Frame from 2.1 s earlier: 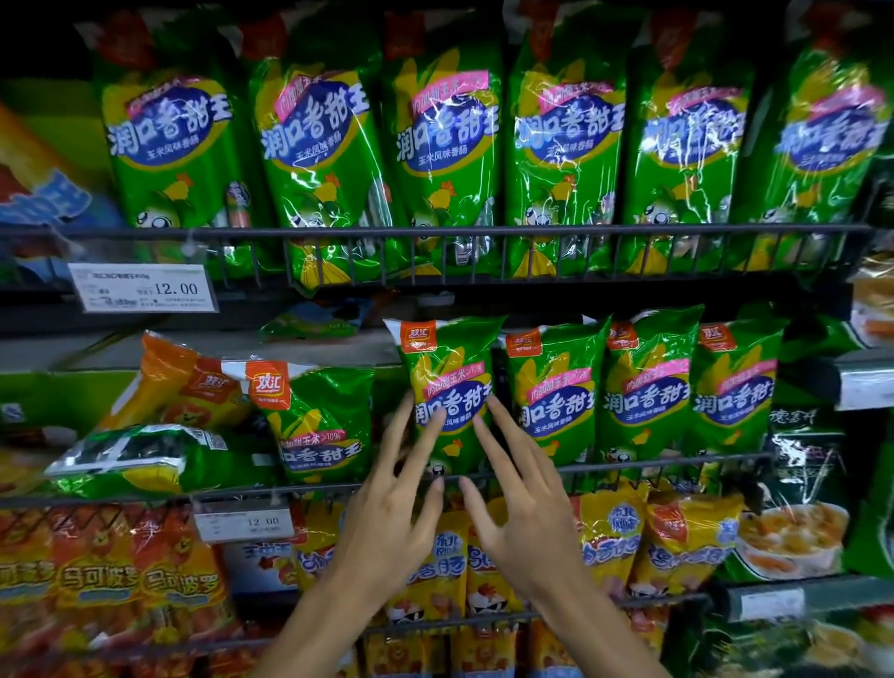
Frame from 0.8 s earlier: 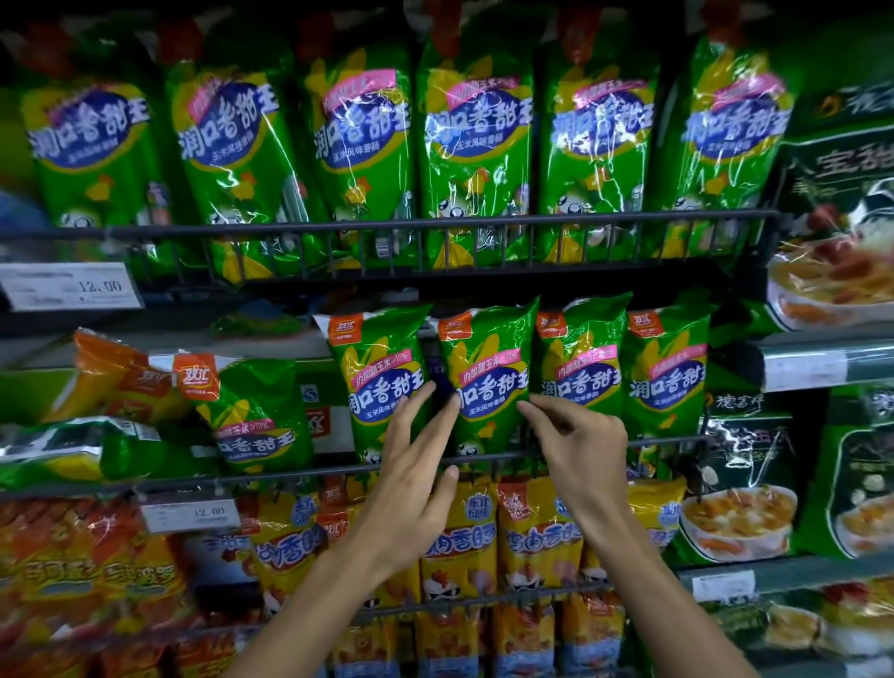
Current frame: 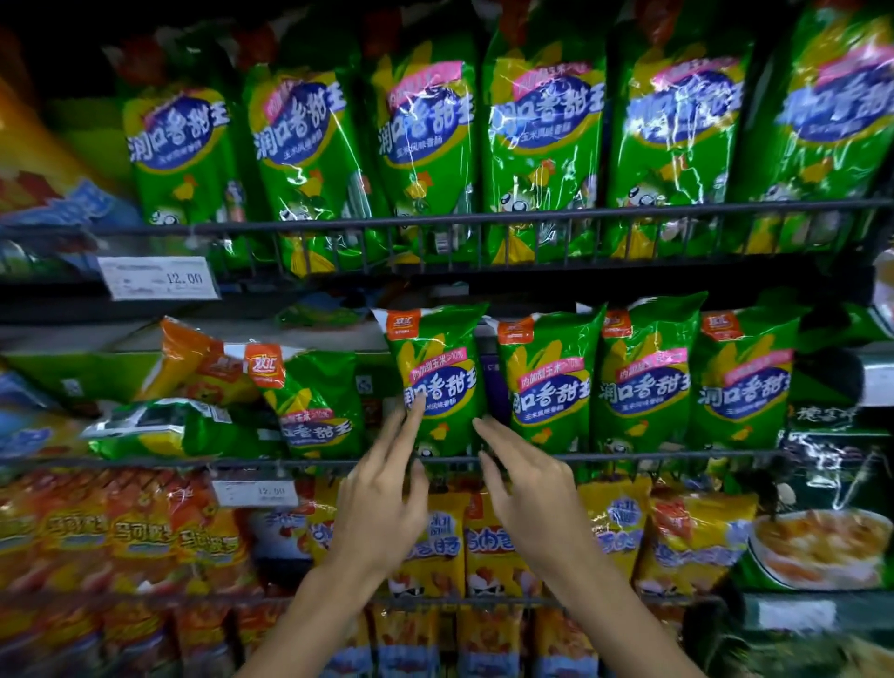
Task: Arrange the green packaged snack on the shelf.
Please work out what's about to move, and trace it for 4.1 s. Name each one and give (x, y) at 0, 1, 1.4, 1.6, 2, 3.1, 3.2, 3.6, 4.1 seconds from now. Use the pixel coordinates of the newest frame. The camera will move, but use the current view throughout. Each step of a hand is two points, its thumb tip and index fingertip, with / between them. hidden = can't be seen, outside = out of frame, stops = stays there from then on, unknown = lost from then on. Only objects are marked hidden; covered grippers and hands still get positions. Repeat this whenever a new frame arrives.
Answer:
green corn sausage pack: (313, 404) (313, 404) (310, 400) (312, 397) (332, 364) (336, 375) stops
left hand: (424, 460)/(421, 393) (304, 509)/(301, 443) (288, 502)/(239, 423) (290, 491)/(241, 411) (300, 472)/(279, 390) (336, 460)/(322, 392) (338, 462)/(324, 394) (339, 467)/(313, 393) (349, 464)/(327, 391)
right hand: (478, 462)/(475, 417) (382, 481)/(390, 419) (308, 438)/(375, 399) (321, 424)/(373, 411) (346, 394)/(356, 393) (340, 458)/(385, 396) (330, 463)/(375, 399) (345, 452)/(370, 386) (348, 453)/(380, 384)

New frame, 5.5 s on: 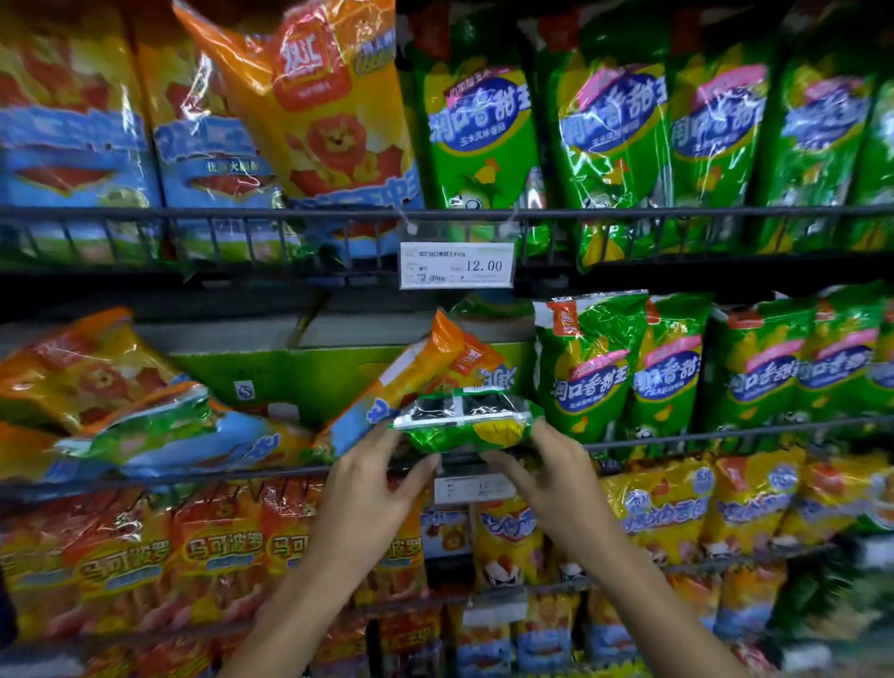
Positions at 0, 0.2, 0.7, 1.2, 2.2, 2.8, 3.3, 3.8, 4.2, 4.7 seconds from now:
green corn sausage pack: (465, 421) (479, 415) (558, 362) (537, 405) (574, 404) (551, 457) (614, 406) (634, 379) (554, 355) (496, 384)
orange and blue lion snack pack: (419, 377) (419, 377) (419, 377) (419, 377) (419, 377) (419, 377) (455, 429) (447, 400) (395, 378) (381, 375)
left hand: (438, 455)/(418, 453) (452, 455)/(422, 453) (529, 408)/(501, 343) (512, 425)/(477, 386) (468, 486)/(437, 428) (530, 480)/(517, 428) (515, 413)/(510, 378) (464, 404)/(448, 361) (382, 380)/(360, 344) (364, 392)/(328, 350)
right hand: (484, 451)/(505, 451) (496, 441)/(510, 444) (582, 401)/(594, 346) (584, 412)/(570, 350) (631, 398)/(605, 426) (569, 437)/(582, 439) (621, 443)/(627, 415) (624, 408)/(640, 375) (544, 389)/(566, 395) (497, 411)/(510, 372)

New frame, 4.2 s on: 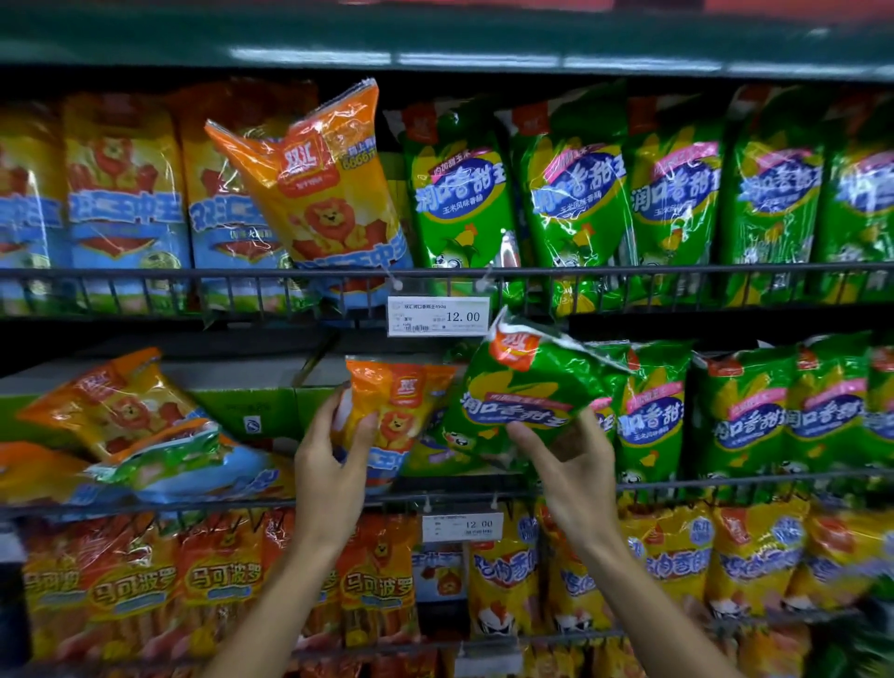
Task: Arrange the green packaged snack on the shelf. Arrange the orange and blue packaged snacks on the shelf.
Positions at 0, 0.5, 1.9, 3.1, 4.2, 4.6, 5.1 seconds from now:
green corn sausage pack: (528, 398) (481, 425) (485, 406) (480, 419) stops
orange and blue lion snack pack: (391, 417) (372, 414) (370, 423) (370, 423) (355, 414) (389, 423) (389, 415)
left hand: (371, 418)/(353, 385) (354, 429)/(322, 390) (460, 448)/(437, 408) (445, 474)/(439, 440) (345, 443)/(323, 404) (373, 451)/(352, 400) (374, 493)/(375, 437)
right hand: (518, 431)/(541, 437) (478, 451)/(496, 413) (508, 416)/(522, 393) (502, 483)/(534, 424) (390, 450)/(426, 398) (415, 479)/(443, 426) (403, 490)/(436, 430)

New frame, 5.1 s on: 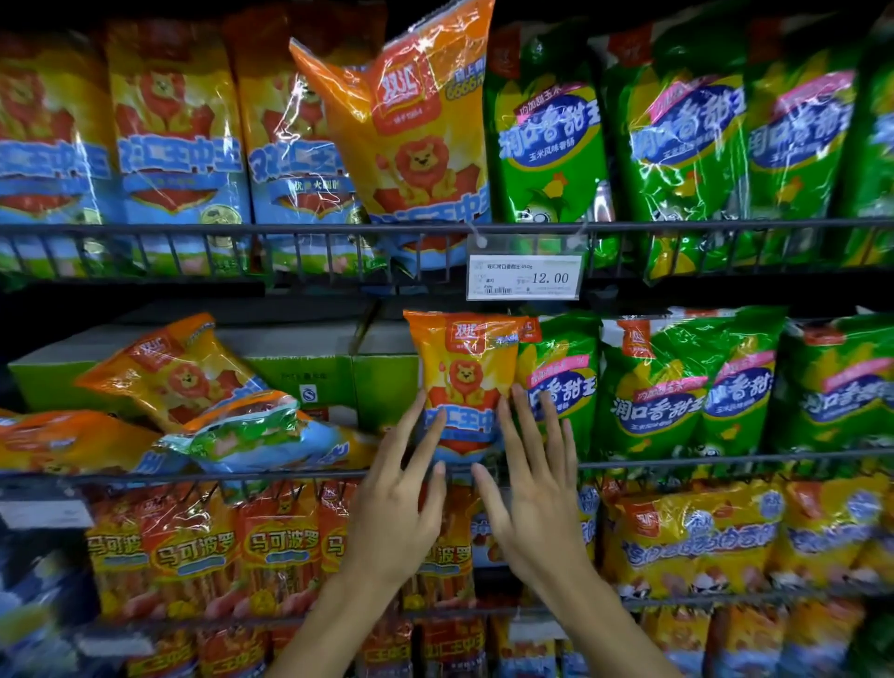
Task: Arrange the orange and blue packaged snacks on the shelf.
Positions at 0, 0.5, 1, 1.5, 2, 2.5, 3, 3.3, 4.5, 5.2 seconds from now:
orange and blue lion snack pack: (258, 436) (258, 436) (258, 436) (257, 424) (231, 415) (282, 411) (311, 386) (319, 371) (357, 391) (352, 391)
left hand: (445, 464)/(445, 407) (424, 482)/(429, 432) (213, 505)/(187, 452) (226, 459)/(173, 392) (228, 437)/(217, 376) (230, 434)/(236, 402) (238, 455)/(235, 388) (269, 423)/(264, 378) (334, 426)/(333, 426) (343, 471)/(337, 404)
right hand: (476, 462)/(508, 400) (472, 474)/(497, 410) (356, 503)/(362, 430) (313, 444)/(315, 414) (298, 404)/(290, 354) (314, 455)/(317, 444) (335, 409)/(343, 404) (325, 401)/(328, 387) (395, 428)/(401, 406) (385, 460)/(401, 409)

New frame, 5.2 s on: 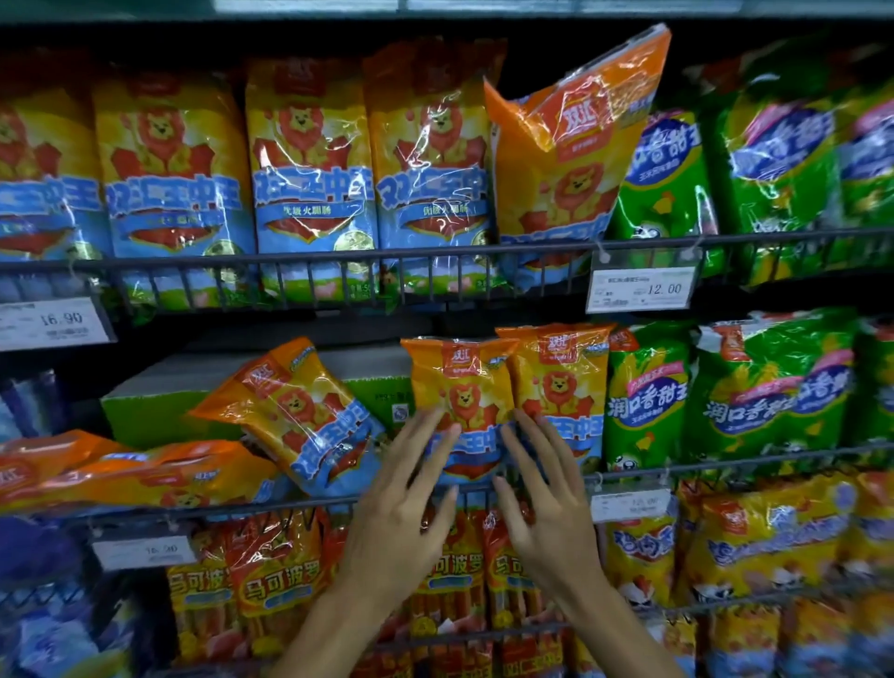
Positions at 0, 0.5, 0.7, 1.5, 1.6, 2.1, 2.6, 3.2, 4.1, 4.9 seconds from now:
orange and blue lion snack pack: (299, 417) (299, 417) (299, 417) (298, 420) (300, 417) (305, 415) (367, 428) (363, 413) (366, 403) (365, 404)
left hand: (458, 488)/(453, 421) (475, 493)/(477, 426) (468, 492)/(469, 428) (297, 547)/(317, 500) (284, 556)/(310, 509) (294, 553)/(309, 495) (333, 487)/(301, 426) (340, 443)/(320, 425) (406, 488)/(400, 420) (137, 569)/(138, 512)
right hand: (497, 474)/(507, 423) (487, 488)/(509, 419) (492, 493)/(507, 424) (351, 459)/(355, 400) (335, 437)/(348, 388) (346, 427)/(353, 409) (397, 460)/(420, 428) (401, 448)/(421, 415) (412, 469)/(436, 406) (251, 528)/(265, 460)

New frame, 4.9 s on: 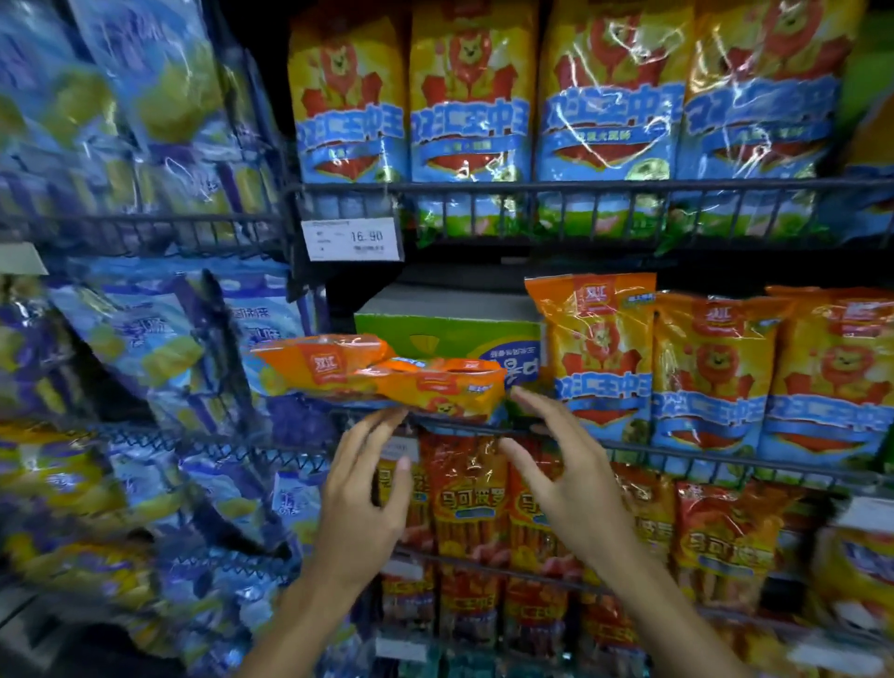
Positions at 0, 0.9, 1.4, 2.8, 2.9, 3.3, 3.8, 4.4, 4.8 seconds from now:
orange and blue lion snack pack: (440, 390) (485, 357) (487, 352) (487, 345) stops
orange and blue lion snack pack: (321, 366) (321, 366) (321, 366) (321, 366) (321, 366) (321, 366) (321, 366) (324, 361) (342, 343)
left hand: (406, 457)/(405, 410) (466, 435)/(450, 371) (477, 430)/(468, 369) (463, 393)/(462, 340) (466, 403)/(466, 343) (482, 420)/(478, 359) (311, 442)/(298, 409) (324, 399)/(328, 382) (333, 382)/(328, 358)
right hand: (498, 444)/(509, 386) (508, 385)/(548, 352) (525, 390)/(543, 349) (489, 403)/(534, 348) (496, 400)/(536, 349) (496, 405)/(532, 348) (413, 443)/(428, 379) (379, 399)/(414, 363) (388, 387)/(426, 350)

